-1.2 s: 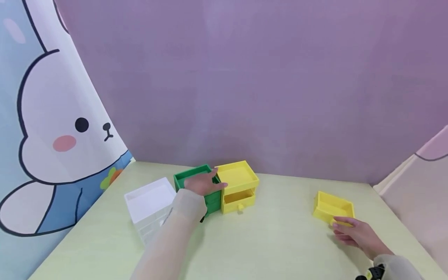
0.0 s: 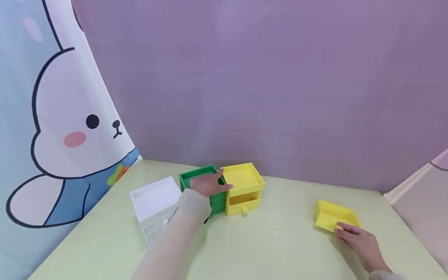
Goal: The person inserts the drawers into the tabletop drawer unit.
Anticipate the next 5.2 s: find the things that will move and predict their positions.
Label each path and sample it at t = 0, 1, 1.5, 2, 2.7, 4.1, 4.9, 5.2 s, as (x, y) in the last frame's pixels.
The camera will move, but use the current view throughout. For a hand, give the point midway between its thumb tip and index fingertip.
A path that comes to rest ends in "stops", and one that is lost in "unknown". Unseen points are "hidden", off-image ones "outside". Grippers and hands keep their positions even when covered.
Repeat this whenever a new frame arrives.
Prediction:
yellow plastic drawer with knob: (337, 217) (293, 207) (268, 214) (254, 214) (250, 213) (252, 208) stops
right hand: (333, 229) (295, 222) (273, 230) (260, 233) (256, 232) (256, 226) stops

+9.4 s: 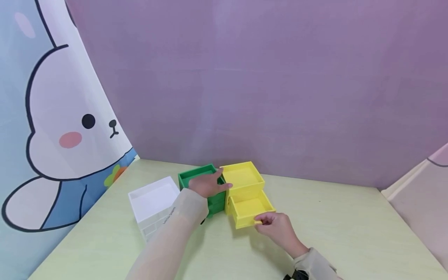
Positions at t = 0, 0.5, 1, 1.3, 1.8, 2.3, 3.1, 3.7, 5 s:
yellow plastic drawer with knob: (251, 208) (252, 207) (252, 206) (251, 207) (250, 205) (249, 203) (248, 200) stops
right hand: (254, 225) (255, 222) (254, 220) (253, 222) (252, 218) (250, 216) (248, 212) (253, 213) (250, 208)

